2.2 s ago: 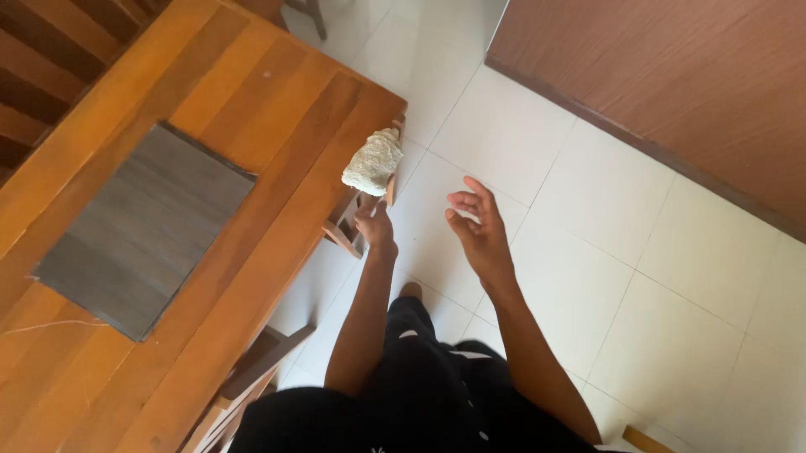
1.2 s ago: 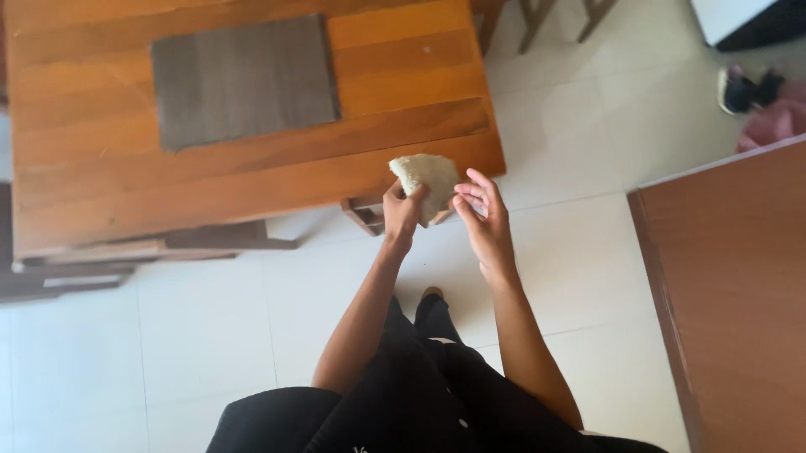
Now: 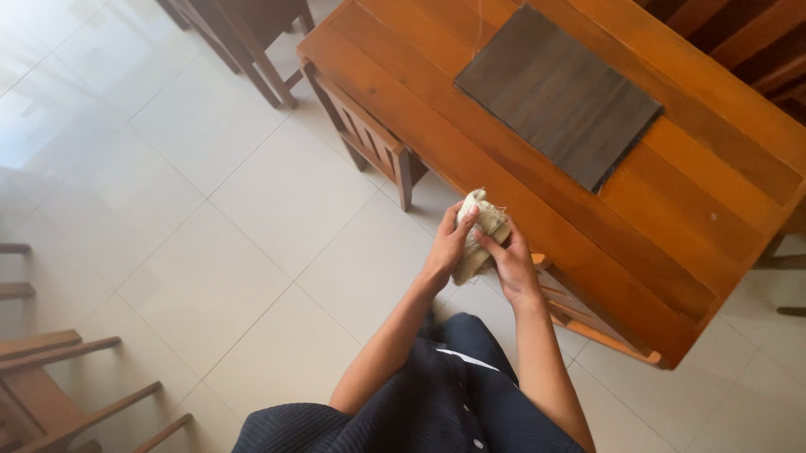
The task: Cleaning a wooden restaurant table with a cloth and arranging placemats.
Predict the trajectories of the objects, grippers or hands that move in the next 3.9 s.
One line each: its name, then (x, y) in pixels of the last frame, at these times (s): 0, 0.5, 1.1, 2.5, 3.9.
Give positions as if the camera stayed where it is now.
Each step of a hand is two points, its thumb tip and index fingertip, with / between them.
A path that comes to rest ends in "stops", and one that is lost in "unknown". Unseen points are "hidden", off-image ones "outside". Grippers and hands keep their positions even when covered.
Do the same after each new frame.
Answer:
cream cleaning cloth: (480, 234) (484, 176) (483, 140) (481, 154) (450, 148)
left hand: (473, 209)/(471, 201) (483, 166)/(469, 150) (460, 142)/(450, 127) (462, 164)/(441, 138) (426, 141)/(432, 125)
right hand: (479, 232)/(484, 210) (488, 169)/(479, 162) (486, 140)/(519, 101) (482, 176)/(484, 140) (452, 168)/(443, 138)

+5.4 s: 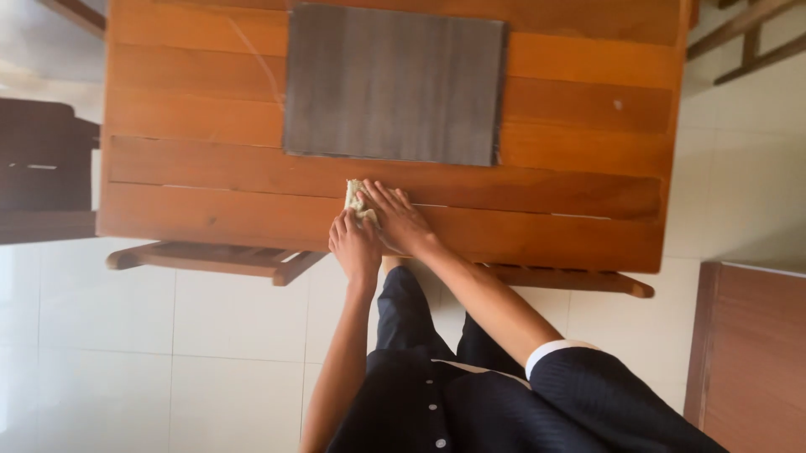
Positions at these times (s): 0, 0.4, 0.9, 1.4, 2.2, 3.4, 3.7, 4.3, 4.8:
cream cleaning cloth: (360, 203) (585, 193) (552, 222) (552, 235) (653, 129) (663, 141) (642, 145) (605, 113) (645, 199)
left hand: (367, 219)/(350, 208) (504, 232)/(489, 217) (527, 239)/(501, 221) (519, 230)/(509, 202) (623, 221)/(591, 204) (629, 189)/(598, 192) (624, 198)/(598, 197) (625, 204)/(595, 203) (613, 216)/(597, 211)
right hand: (365, 231)/(361, 188) (577, 209)/(583, 176) (541, 248)/(563, 205) (566, 258)/(552, 218) (651, 152)/(665, 111) (661, 122)/(665, 77) (648, 158)/(635, 128) (605, 130)/(599, 98) (656, 229)/(634, 221)

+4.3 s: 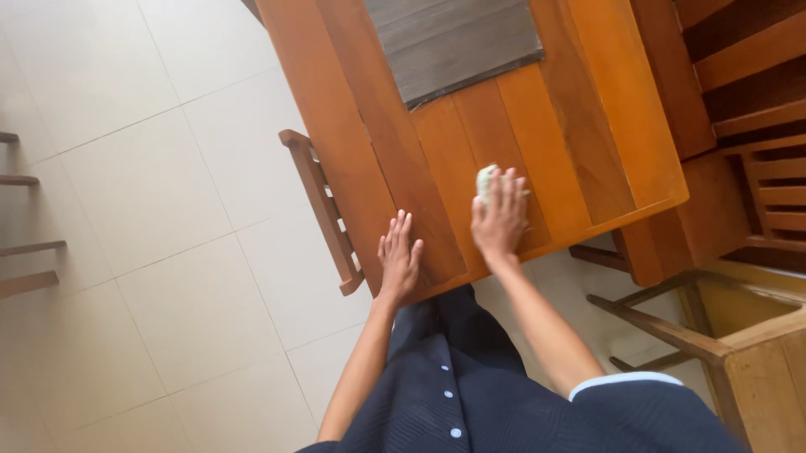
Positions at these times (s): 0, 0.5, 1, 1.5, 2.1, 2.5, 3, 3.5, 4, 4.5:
cream cleaning cloth: (492, 186) (431, 257) (659, 154) (602, 151) (600, 95) (500, 169) (612, 176) (629, 183) (636, 134) (634, 73)
left hand: (419, 246)/(408, 219) (399, 232)/(397, 216) (521, 197)/(492, 166) (521, 199)/(486, 169) (512, 200)/(487, 172) (479, 160)/(470, 138) (557, 147)/(564, 127) (574, 98)/(583, 88) (577, 84)/(583, 76) (567, 88)/(575, 81)
right hand: (480, 198)/(502, 170) (408, 281)/(404, 255) (656, 164)/(677, 136) (592, 169)/(605, 138) (587, 110)/(602, 80) (490, 185)/(483, 160) (598, 193)/(611, 166) (614, 199)/(633, 171) (613, 141)/(641, 117) (613, 90)/(638, 58)

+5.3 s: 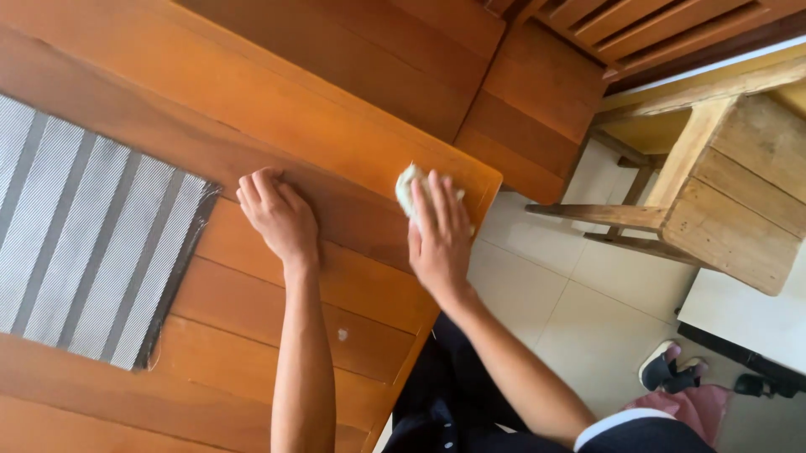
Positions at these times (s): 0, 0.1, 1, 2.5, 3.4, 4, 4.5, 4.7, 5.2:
cream cleaning cloth: (419, 193) (411, 223) (361, 345) (389, 319) (409, 296) (393, 316) (317, 407) (299, 449) (391, 312)
left hand: (277, 185)/(279, 175) (276, 184)/(279, 175) (277, 184)/(282, 176) (315, 248)/(319, 224) (315, 289)/(316, 264) (314, 290)/(321, 266) (281, 355)/(302, 340) (246, 389)/(268, 377) (197, 416)/(211, 411)
right hand: (416, 218)/(418, 180) (409, 251)/(410, 219) (354, 368)/(334, 351) (383, 332)/(385, 307) (400, 315)/(404, 287) (382, 331)/(391, 308) (301, 421)/(312, 397) outside/(291, 438) (378, 313)/(404, 301)

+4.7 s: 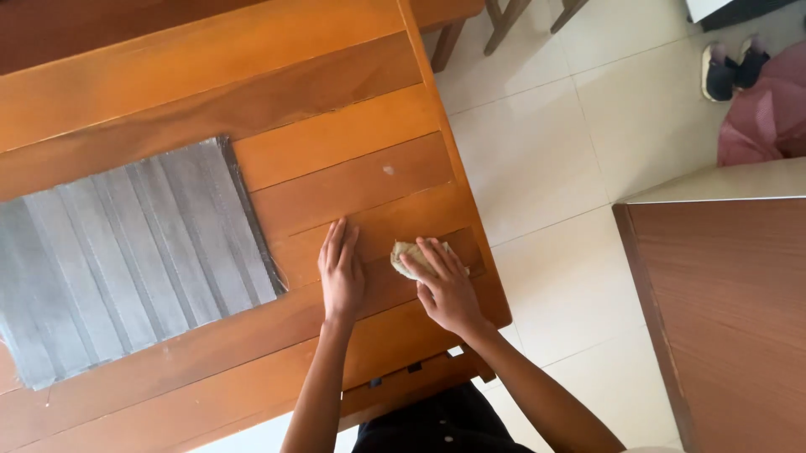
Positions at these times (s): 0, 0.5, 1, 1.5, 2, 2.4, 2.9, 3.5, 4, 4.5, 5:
cream cleaning cloth: (417, 259) (395, 120) (370, 274) (459, 254) (333, 323) (240, 355) (296, 334) (92, 418) outside (36, 441) outside
left hand: (350, 253)/(354, 229) (336, 296)/(340, 283) (330, 304)/(333, 307) (272, 362)/(274, 366) (261, 371)/(267, 368) (213, 385)/(218, 378) (140, 402)/(148, 399) outside/(8, 433) outside outside outside
right hand: (418, 278)/(402, 250) (392, 137)/(391, 95) (376, 293)/(362, 267) (446, 272)/(468, 246) (323, 336)/(330, 299) (235, 376)/(230, 345) (290, 341)/(301, 320) (76, 437)/(88, 398) outside/(29, 427) outside/(40, 416) outside

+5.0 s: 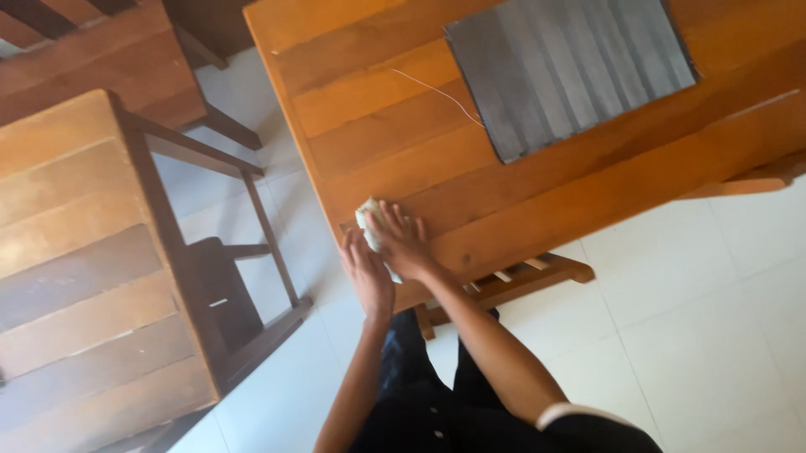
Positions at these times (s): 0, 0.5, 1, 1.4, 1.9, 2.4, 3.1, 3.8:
cream cleaning cloth: (375, 229) (391, 218) (414, 166) (365, 47) (414, 150) (372, 165) (330, 84) (373, 78)
left hand: (371, 253)/(363, 231) (413, 247)/(412, 213) (429, 190)/(426, 157) (370, 62)/(365, 33) (414, 172)/(421, 142) (390, 187)/(372, 155) (349, 102)/(333, 71) (326, 117)/(301, 94)
right hand: (376, 245)/(369, 211) (445, 189)/(439, 176) (442, 118)/(446, 95) (436, 128)/(447, 97) (438, 124)/(449, 92) (430, 128)/(436, 93) (433, 130)/(432, 99) (355, 94)/(365, 46)

